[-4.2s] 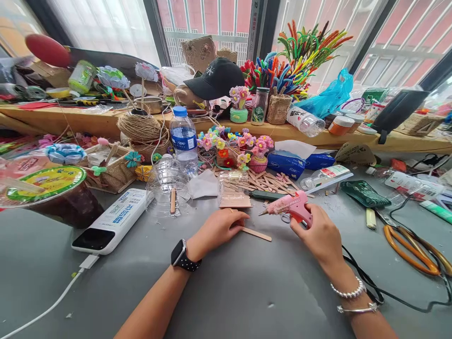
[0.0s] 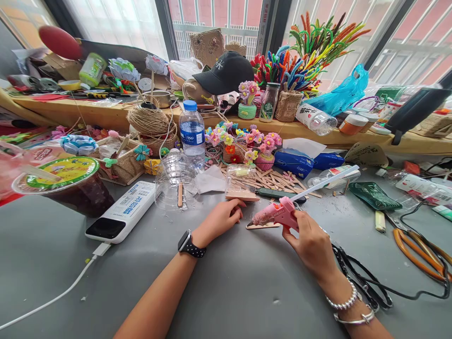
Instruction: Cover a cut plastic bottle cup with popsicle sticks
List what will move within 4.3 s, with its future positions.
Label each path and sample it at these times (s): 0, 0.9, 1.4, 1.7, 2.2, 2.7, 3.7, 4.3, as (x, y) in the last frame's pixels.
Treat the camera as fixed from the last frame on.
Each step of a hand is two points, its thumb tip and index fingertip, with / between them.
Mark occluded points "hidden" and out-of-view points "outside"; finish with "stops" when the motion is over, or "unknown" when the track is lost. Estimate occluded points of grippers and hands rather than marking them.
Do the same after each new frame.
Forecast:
pink hot glue gun: (279, 213) (279, 213) (279, 213) (280, 213) (281, 213) (283, 211) (288, 210) (282, 212)
right hand: (290, 223)/(290, 215) (291, 224)/(290, 215) (290, 223)/(290, 215) (290, 223)/(291, 216) (292, 223)/(291, 217) (294, 222)/(293, 216) (299, 221)/(298, 214) (292, 223)/(292, 216)

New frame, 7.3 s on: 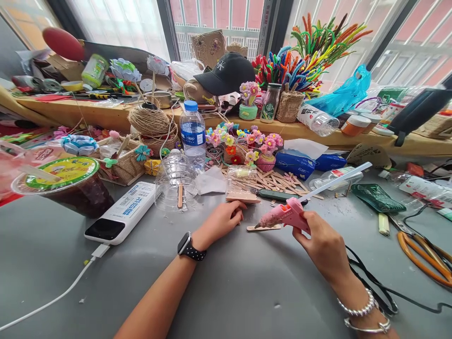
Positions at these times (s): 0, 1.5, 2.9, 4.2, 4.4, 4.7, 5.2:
right hand: (302, 224)/(299, 221) (304, 223)/(300, 219) (310, 223)/(308, 216) (302, 222)/(305, 215) stops

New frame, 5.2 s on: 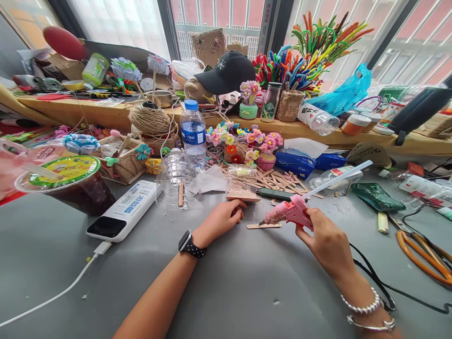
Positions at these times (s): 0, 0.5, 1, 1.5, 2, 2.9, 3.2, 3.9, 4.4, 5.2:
pink hot glue gun: (292, 211) (292, 211) (295, 210) (296, 210) (298, 210) (303, 209) (306, 208) (298, 209) stops
right hand: (303, 222)/(303, 215) (305, 222)/(303, 215) (309, 221)/(305, 216) (312, 222)/(307, 217) (314, 222)/(309, 216) (318, 221)/(314, 215) (320, 219)/(318, 213) (306, 221)/(309, 215) (309, 221)/(310, 215) (312, 223)/(310, 218)

